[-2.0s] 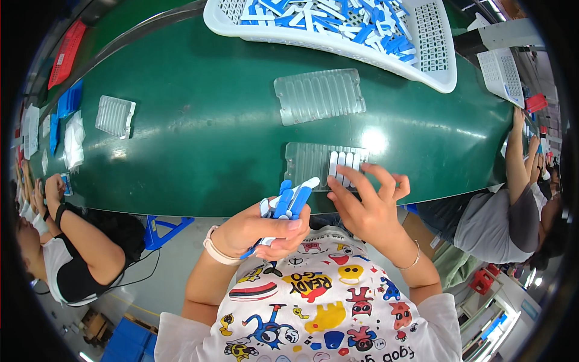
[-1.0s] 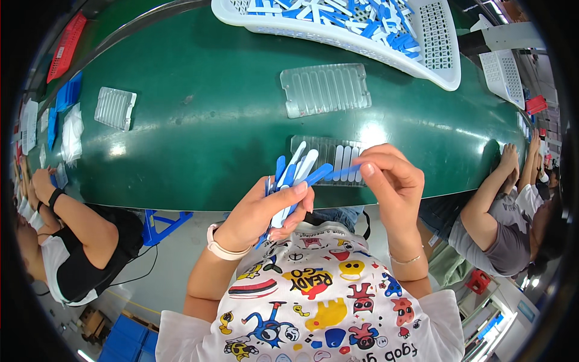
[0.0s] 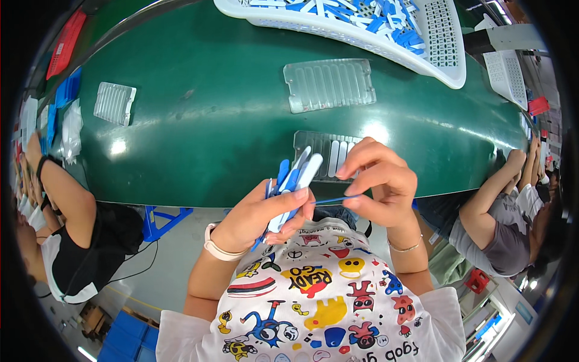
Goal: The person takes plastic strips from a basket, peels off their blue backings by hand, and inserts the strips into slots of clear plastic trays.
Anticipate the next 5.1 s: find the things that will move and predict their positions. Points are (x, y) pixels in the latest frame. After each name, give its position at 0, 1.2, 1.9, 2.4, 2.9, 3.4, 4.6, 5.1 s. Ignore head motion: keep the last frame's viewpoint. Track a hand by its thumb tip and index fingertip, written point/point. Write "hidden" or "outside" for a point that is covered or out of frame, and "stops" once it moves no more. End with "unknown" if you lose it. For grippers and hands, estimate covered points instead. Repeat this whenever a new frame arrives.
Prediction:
bunch of blue and white strips: (289, 186) (273, 185) (281, 196) (272, 194) (272, 193) (233, 189) (168, 234) (164, 239)
clear slotted plastic tray: (115, 103) (115, 103) (115, 103) (115, 103) (115, 103) (115, 103) (123, 96) (105, 131)
blue and white plastic strip: (337, 199) (153, 156) stops
blue and white plastic strip: hidden (326, 200) (331, 202) (336, 203) (324, 236) (316, 151) (143, 156) (143, 156)
blue and white plastic strip: hidden hidden hidden hidden (308, 201) (272, 200) (199, 236) (194, 243)
left hand: (304, 187)/(305, 216) (291, 187)/(292, 209) (302, 202)/(300, 220) (298, 197)/(308, 209) (300, 194)/(299, 198) (260, 188)/(260, 194) (183, 230)/(191, 232) (179, 237)/(186, 238)
right hand: (341, 198)/(348, 186) (336, 221)/(338, 225) (310, 183)/(312, 171) (345, 214)/(347, 218) (331, 236)/(331, 236) (318, 152)/(318, 133) (108, 125)/(102, 92) (100, 150)/(93, 117)

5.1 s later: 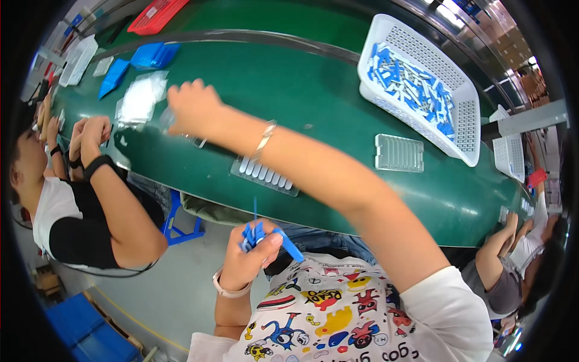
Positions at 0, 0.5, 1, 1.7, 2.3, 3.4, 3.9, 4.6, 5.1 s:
bunch of blue and white strips: (254, 236) (253, 246) (323, 203) (344, 152) (344, 175) (349, 210) (357, 201) (333, 197) (330, 199)
clear slotted plastic tray: (399, 153) (399, 153) (399, 153) (399, 153) (398, 175) (397, 192) (397, 192) (390, 192) (389, 192)
clear slotted plastic tray: (192, 118) (250, 95) (438, 178) (450, 187) (453, 204) stops
clear slotted plastic tray: (184, 126) (248, 101) (436, 180) (421, 205) stops
blue and white plastic strip: (289, 245) (286, 254) (350, 219) (361, 160) (364, 189) (376, 218) (374, 188) (365, 188) (369, 186)
left hand: (276, 237)/(278, 241) (271, 244)/(273, 249) (342, 204)/(336, 212) (357, 145)/(353, 153) (361, 175)/(358, 175) (368, 209)/(365, 216) (368, 195)/(373, 207) (345, 188)/(348, 199) (348, 193)/(348, 205)
right hand: (178, 131)/(183, 97) (253, 128)/(256, 83) (439, 198)/(444, 164) (447, 200)/(450, 171) (399, 203)/(404, 169) (378, 242)/(381, 226) (405, 215)/(409, 210) (371, 190)/(374, 176) (372, 181)/(369, 174)

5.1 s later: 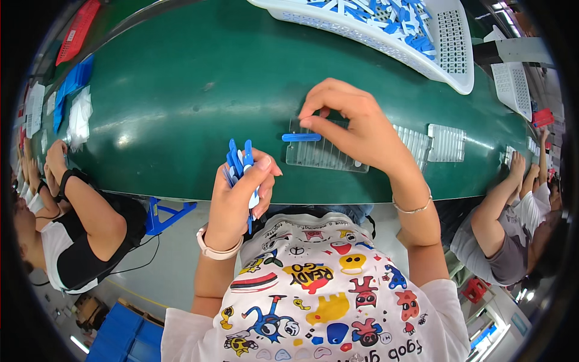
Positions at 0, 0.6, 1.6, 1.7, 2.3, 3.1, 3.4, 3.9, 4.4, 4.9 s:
bunch of blue and white strips: (242, 170) (242, 169) (287, 178) (288, 178) (281, 168) (291, 179) (288, 180) (281, 176) (274, 171) (271, 168)
blue and white plastic strip: hidden hidden (314, 187) (318, 184) (355, 141) (350, 143) stops
blue and white plastic strip: hidden hidden hidden hidden (312, 153) (325, 172) (332, 171) (328, 169) (346, 147) (338, 143)
left hand: (264, 157)/(272, 171) (263, 158)/(272, 172) (297, 183)/(317, 168) (297, 182)/(317, 167) (306, 172)/(309, 157) (315, 188)/(318, 171) (313, 187)/(316, 174) (306, 180)/(310, 171) (300, 174)/(301, 163) (296, 169)/(297, 157)
right hand: (304, 131)/(299, 121) (309, 123)/(303, 115) (327, 178)/(326, 167) (331, 177)/(330, 167) (362, 156)/(365, 155) (334, 181)/(338, 167) (346, 173)/(347, 168) (348, 159)/(335, 157) (363, 150)/(362, 139) (337, 173)/(345, 159)

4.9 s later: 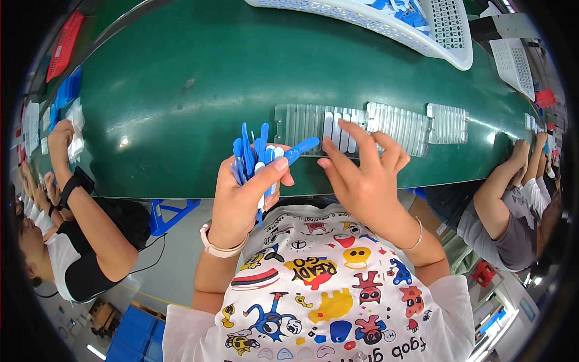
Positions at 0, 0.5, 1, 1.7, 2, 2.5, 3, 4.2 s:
bunch of blue and white strips: (256, 163) (261, 165) (268, 171) (272, 171) (251, 164) (247, 164) (252, 175) (247, 182)
blue and white plastic strip: hidden hidden (300, 158) (313, 161) (318, 131) (310, 128) stops
blue and white plastic strip: hidden hidden hidden (312, 153) (290, 145) (287, 144) (309, 133) (298, 133)
left hand: (281, 161)/(284, 149) (288, 165)/(290, 150) (297, 174)/(295, 153) (298, 173)/(301, 158) (279, 161)/(280, 145) (275, 162)/(276, 146) (276, 180)/(287, 163) (271, 194)/(290, 185)
right hand: (328, 162)/(335, 147) (339, 135)/(345, 129) (328, 157)/(327, 148) (334, 158)/(334, 151) (328, 149)/(336, 148) (319, 164)/(320, 145) (327, 121)/(328, 118) (310, 133)/(306, 127)

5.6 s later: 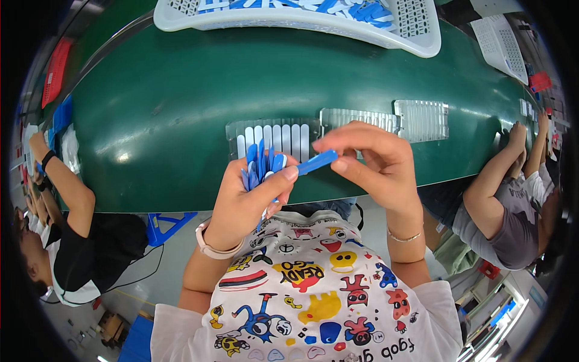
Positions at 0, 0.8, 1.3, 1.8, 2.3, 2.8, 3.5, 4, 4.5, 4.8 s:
bunch of blue and white strips: (263, 170) (269, 180) (282, 189) (284, 189) (281, 185) (278, 181) (278, 178) (286, 182) (269, 180) (268, 174)
blue and white plastic strip: (316, 163) (344, 133) stops
blue and white plastic strip: hidden hidden hidden (322, 168) (337, 157) (336, 127) stops
blue and white plastic strip: hidden hidden hidden hidden hidden (303, 187) (313, 184) (324, 208) (356, 126) (350, 127)
left hand: (292, 168)/(297, 168) (286, 190)/(311, 184) (300, 203)/(310, 188) (305, 193)/(320, 196) (305, 189)/(316, 190) (313, 204)/(310, 181) (313, 191)/(316, 175) (318, 194)/(316, 184) (283, 169)/(306, 177) (305, 185)/(304, 169)
right hand: (334, 160)/(327, 140) (346, 161)/(347, 148) (346, 153)/(348, 139) (336, 162)/(335, 159) (356, 156)/(364, 153) (340, 116)/(339, 110) (320, 190)/(317, 171) (336, 197)/(334, 192) (364, 121)/(369, 112) (358, 115)/(367, 98)

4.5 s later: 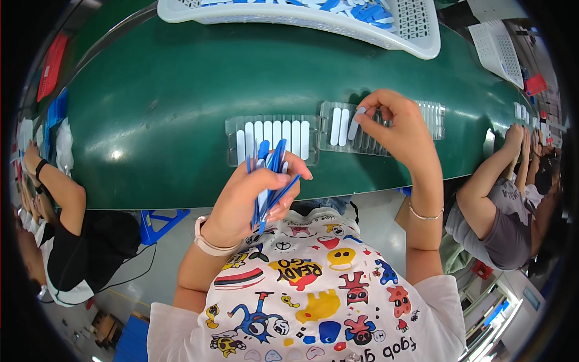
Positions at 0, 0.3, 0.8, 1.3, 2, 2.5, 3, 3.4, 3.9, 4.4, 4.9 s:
bunch of blue and white strips: (269, 176) (268, 171) (276, 178) (272, 173) (286, 176) (269, 167) (268, 171) (273, 176) (269, 179) (273, 211) (278, 236)
blue and white plastic strip: hidden hidden (313, 191) (316, 177) (323, 196) (311, 182) (309, 183) (315, 186) (378, 118) (373, 123) (366, 129)
blue and white plastic strip: hidden hidden hidden hidden (335, 163) (335, 171) (358, 130) stops
left hand: (283, 166)/(306, 174) (305, 182)/(304, 166) (315, 193)/(305, 152) (310, 186)/(305, 163) (321, 196)/(315, 184) (307, 187)/(301, 173) (304, 191)/(298, 174) (310, 193)/(303, 177) (300, 195)/(294, 178) (301, 195)/(303, 188) (299, 201)/(311, 201)
right hand: (362, 120)/(368, 111) (357, 114)/(365, 97) (317, 173)/(314, 171) (336, 154)/(321, 151) (357, 154)/(359, 148) (352, 193)/(351, 193) (362, 120)/(365, 112) (346, 150)/(341, 131) (379, 123)/(381, 109) (379, 127)/(375, 110) (361, 145)/(365, 131)

